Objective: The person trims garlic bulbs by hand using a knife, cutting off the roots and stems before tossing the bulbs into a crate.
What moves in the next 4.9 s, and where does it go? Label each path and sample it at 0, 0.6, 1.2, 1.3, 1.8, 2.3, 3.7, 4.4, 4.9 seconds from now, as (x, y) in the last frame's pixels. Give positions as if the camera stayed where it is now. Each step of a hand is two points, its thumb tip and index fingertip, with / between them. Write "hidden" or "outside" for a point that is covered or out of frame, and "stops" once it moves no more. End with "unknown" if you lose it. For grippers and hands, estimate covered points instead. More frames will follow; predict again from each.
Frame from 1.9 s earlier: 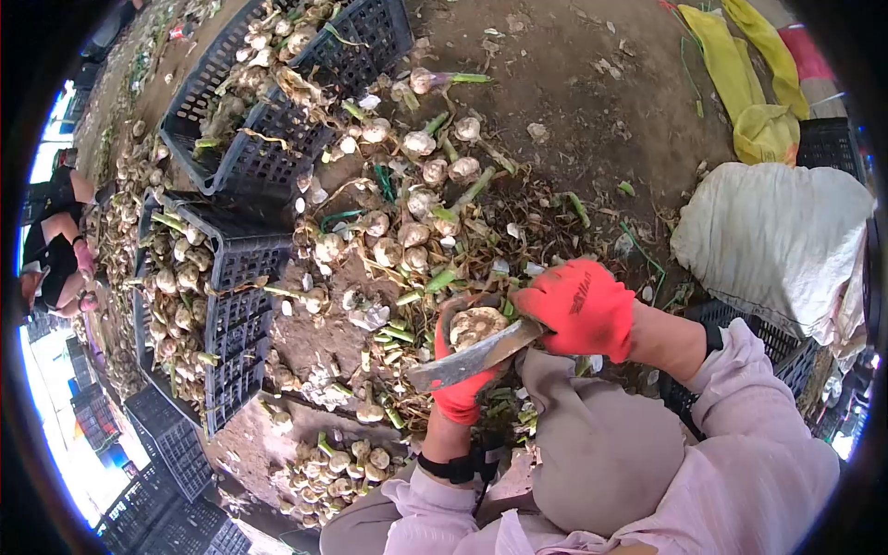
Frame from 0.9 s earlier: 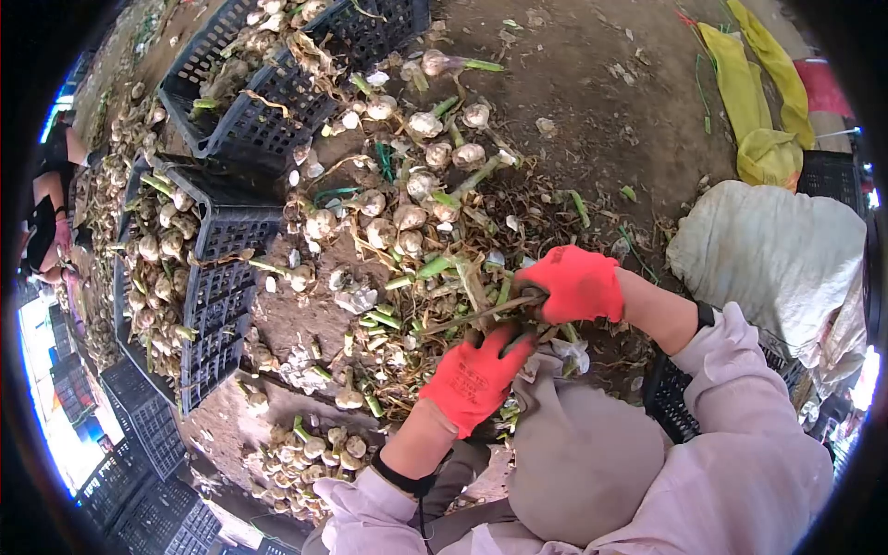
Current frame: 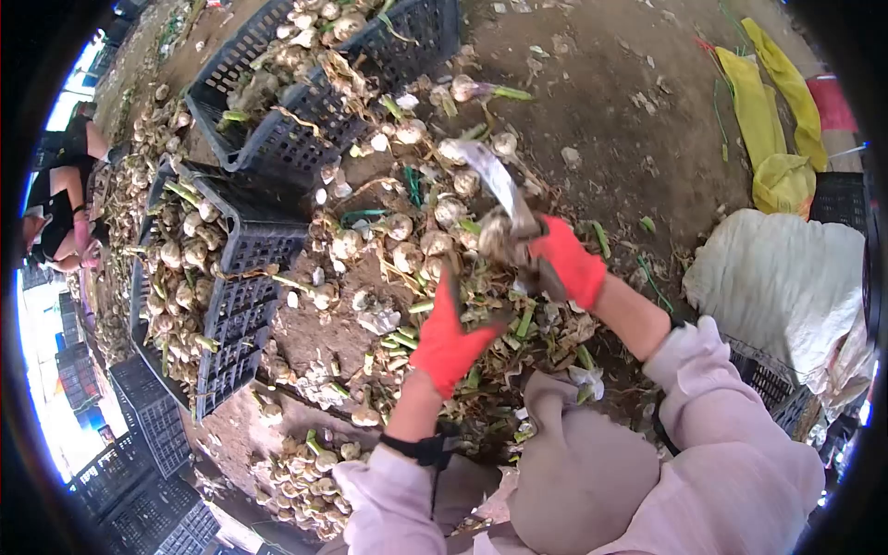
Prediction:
curved knife: (499, 187) (475, 367) (569, 255) (555, 240) (487, 368) (464, 235) (483, 328) (476, 222) (502, 266)
garlic bulb: (499, 239) (476, 344) (481, 386) (496, 375) hidden hidden hidden hidden hidden
garlic bulb: (450, 212) (450, 212) (450, 212) (450, 212) (450, 212) (450, 212) (510, 335) hidden hidden
garlic bulb: (470, 236) (470, 236) (470, 236) (470, 236) (470, 236) (470, 236) (470, 236) (468, 234) (457, 320)
left hand: (501, 315)/(446, 256) (506, 366)/(496, 332) (519, 405)/(486, 346) (534, 393)/(495, 333) (533, 397)/(543, 379) (434, 395)/(412, 378) (518, 372)/(529, 340) (436, 437)/(418, 414) (483, 322)/(444, 297)
right hand: (517, 248)/(504, 227) (535, 357)/(533, 340) (591, 291)/(589, 275) (584, 287)/(577, 270) (554, 341)/(539, 325) (469, 229)/(478, 217) (553, 324)/(535, 302) (488, 248)/(473, 214) (521, 342)/(509, 335)

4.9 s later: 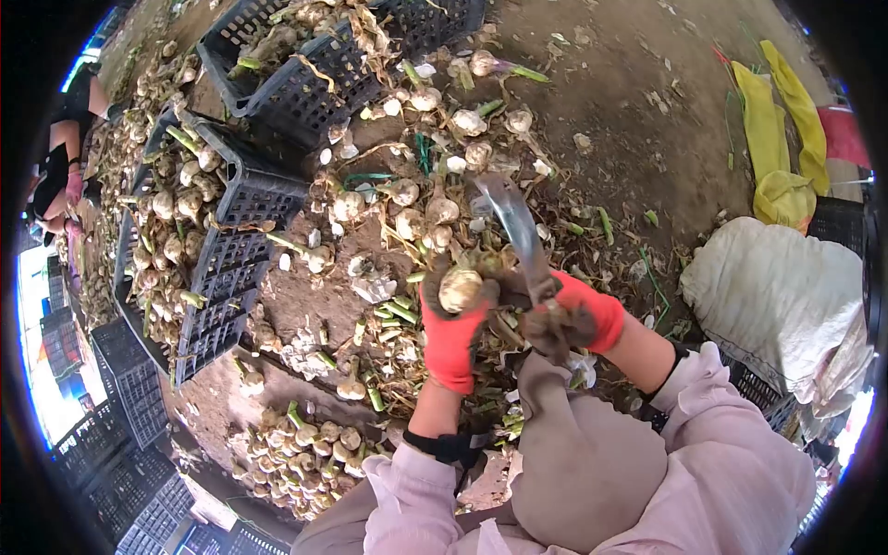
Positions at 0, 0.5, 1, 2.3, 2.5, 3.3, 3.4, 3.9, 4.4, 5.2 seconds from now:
curved knife: (519, 233) (477, 347) (553, 248) (568, 274) (554, 207) (482, 345) (490, 343) (504, 318) (597, 285) (561, 329)
garlic bulb: (461, 290) (486, 324) (488, 353) hidden hidden hidden hidden hidden hidden hidden
garlic bulb: (441, 210) (441, 210) (441, 210) (444, 189) (501, 258) (495, 318) (496, 324) (526, 331) hidden hidden
left hand: (492, 291)/(451, 263) (518, 346)/(479, 300) (525, 365)/(484, 318) (451, 226)/(455, 204) (508, 279)/(487, 240) (517, 334)/(493, 299) (526, 355)/(502, 311) (538, 367)/(548, 341) (385, 418)/(379, 381) (340, 456)/(321, 431)
right hand: (533, 313)/(520, 305) (544, 331)/(534, 313) (584, 267)/(584, 254) (572, 296)/(568, 280) (551, 275)/(537, 252) (550, 331)/(547, 309) (553, 327)/(548, 307) (579, 310)/(552, 285) (609, 305)/(609, 277) (571, 344)/(571, 316)

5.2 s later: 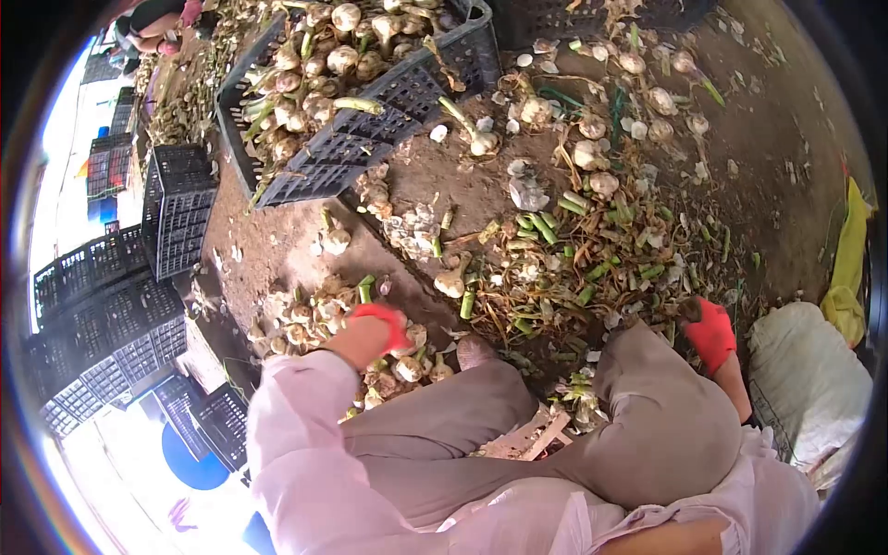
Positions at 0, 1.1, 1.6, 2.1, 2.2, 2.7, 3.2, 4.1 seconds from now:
curved knife: (677, 308) (681, 322) (658, 220) (608, 182) (595, 192) (757, 216) (642, 232) (689, 176)
garlic bulb: (483, 143) (483, 143) (519, 149) (582, 164) (596, 173) (654, 229) (654, 254) hidden
garlic bulb: (536, 111) (536, 111) (536, 111) (536, 111) (536, 111) (536, 111) (536, 111) (583, 113)
left hand: (414, 349)/(399, 317) (340, 366)/(328, 320) (478, 146)/(489, 125) (597, 209)/(587, 164) (613, 231)/(608, 166) (691, 282)/(659, 173) (646, 307)/(673, 296) (594, 142)/(585, 95)
right hand: (682, 324)/(687, 300) (704, 397)/(705, 365) (671, 290)/(655, 266) (670, 220)/(665, 183) (669, 224)/(668, 190) (751, 229)/(750, 212) (717, 251)/(703, 221) (696, 233)/(686, 209)

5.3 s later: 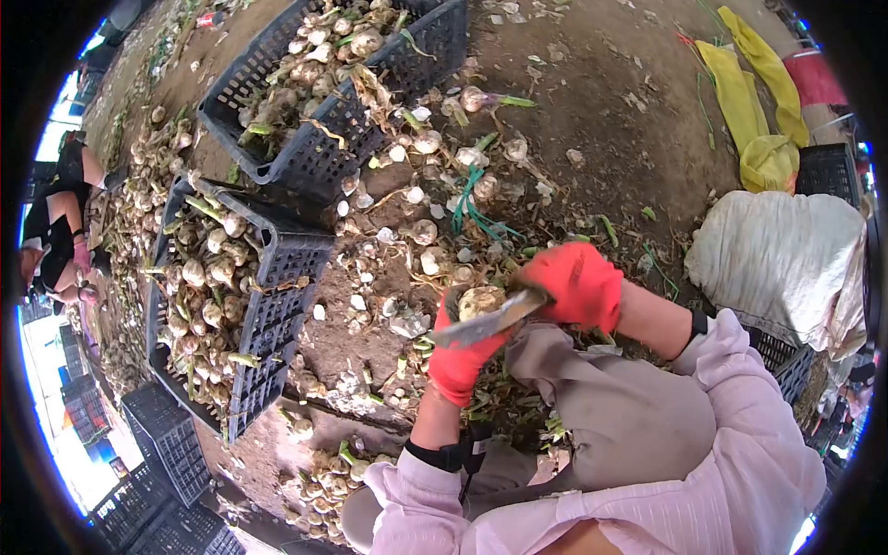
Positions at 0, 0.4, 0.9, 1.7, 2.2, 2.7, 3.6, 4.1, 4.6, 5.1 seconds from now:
curved knife: (486, 321) (578, 226) (481, 317) (560, 277) (530, 240) (464, 316) (518, 246) (542, 267) (533, 219) (505, 186)
garlic bulb: (481, 302) (502, 302) (510, 316) hidden hidden hidden hidden hidden hidden hidden
garlic bulb: (423, 232) (423, 232) (423, 232) (423, 232) (419, 240) (474, 294) (504, 294) (491, 331) (370, 255) hidden
left hand: (512, 324)/(473, 282) (529, 324)/(492, 273) (527, 326)/(526, 307) (392, 420)/(378, 386) (441, 246)/(421, 231) (503, 311)/(494, 281) (530, 309)/(504, 254) (503, 351)/(509, 295) (386, 271)/(376, 229) (407, 243)/(418, 241)
right hand: (537, 306)/(528, 282) (585, 238)/(579, 225) (546, 298)/(521, 278) (593, 297)/(589, 277) (555, 273)/(554, 261) (527, 306)/(521, 287) (537, 292)/(527, 273) (577, 287)/(567, 267) (541, 254)/(536, 240) (474, 164)/(471, 136)

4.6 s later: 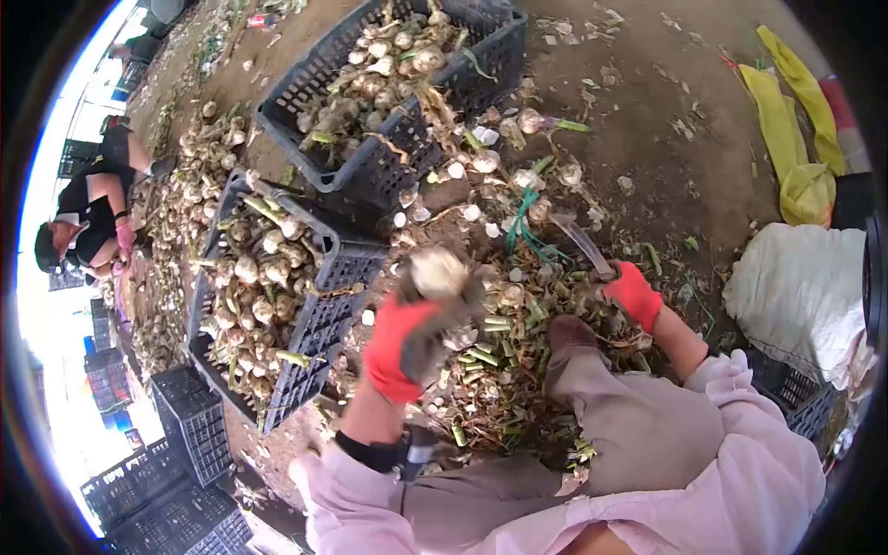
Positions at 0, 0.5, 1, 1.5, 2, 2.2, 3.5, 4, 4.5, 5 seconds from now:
curved knife: (584, 246) (559, 212) (535, 182) (531, 222) (506, 339) (516, 342) (570, 265) (516, 211) (507, 343) (556, 241)
garlic bulb: (526, 180) (523, 177) (524, 211) (524, 264) (511, 317) (517, 324) (472, 407) hidden hidden hidden
garlic bulb: (538, 210) (538, 210) (538, 210) (538, 210) (538, 210) (538, 210) (538, 210) (528, 262) (514, 322) (516, 335)
left hand: (453, 291)/(443, 249) (466, 261)/(476, 259) (515, 275)/(528, 277) (549, 302)/(504, 258) (534, 333)/(528, 307) (539, 342)/(539, 318) (471, 429)/(487, 390) (513, 321)/(473, 279) (542, 345)/(535, 314) (552, 350)/(507, 302)
right hand: (590, 280)/(586, 266) (530, 187)/(529, 159) (540, 191)/(539, 167) (539, 292)/(533, 242) (564, 317)/(552, 297) (575, 322)/(551, 293) (589, 274)/(575, 257) (539, 257)/(527, 247) (563, 329)/(553, 309) (581, 299)/(559, 278)

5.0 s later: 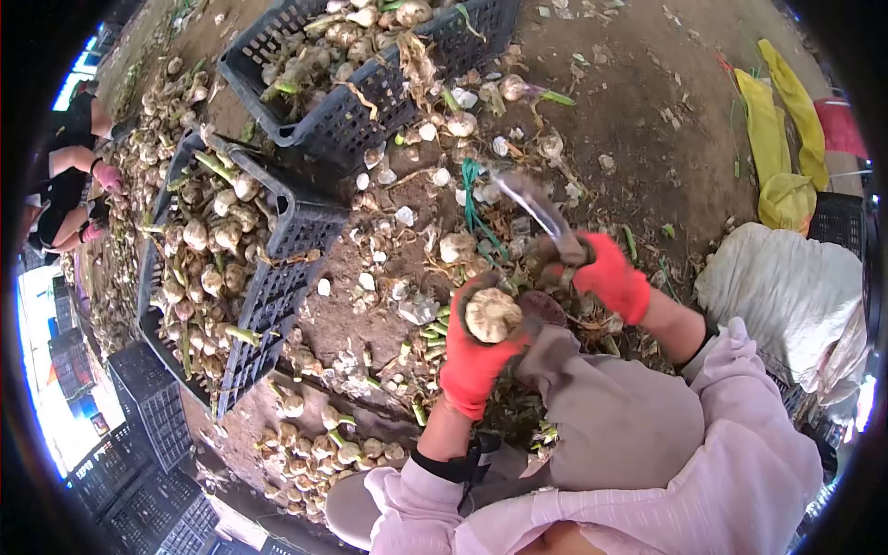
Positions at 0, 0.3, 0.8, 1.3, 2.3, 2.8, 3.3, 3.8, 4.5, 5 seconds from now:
curved knife: (541, 214) (525, 291) (514, 282) (555, 161) (522, 230) (493, 300) (557, 157) (512, 163) (475, 334) (472, 336)
garlic bulb: (549, 146) (549, 146) (549, 146) (552, 146) (500, 316) (522, 298) (315, 410) hidden hidden hidden
purple-necked garlic bulb: (513, 87) (513, 87) (513, 87) (513, 87) (513, 87) (513, 87) (513, 87) (492, 136) (464, 297) (473, 303)
left hand: (532, 333)/(483, 277) (529, 340)/(498, 278) (505, 347)/(524, 309) (429, 376)/(403, 352) (507, 320)/(491, 285) (540, 333)/(552, 306) (332, 439)/(305, 411) (441, 259)/(435, 249) (500, 324)/(457, 266) (489, 323)/(465, 278)
right hand: (565, 279)/(542, 254) (534, 314)/(516, 288) (550, 289)/(523, 272) (562, 173)/(568, 159) (571, 248)/(563, 231) (561, 278)/(540, 261) (563, 162)/(561, 150) (516, 195)/(514, 177) (539, 297)/(526, 276) (535, 298)/(515, 269)

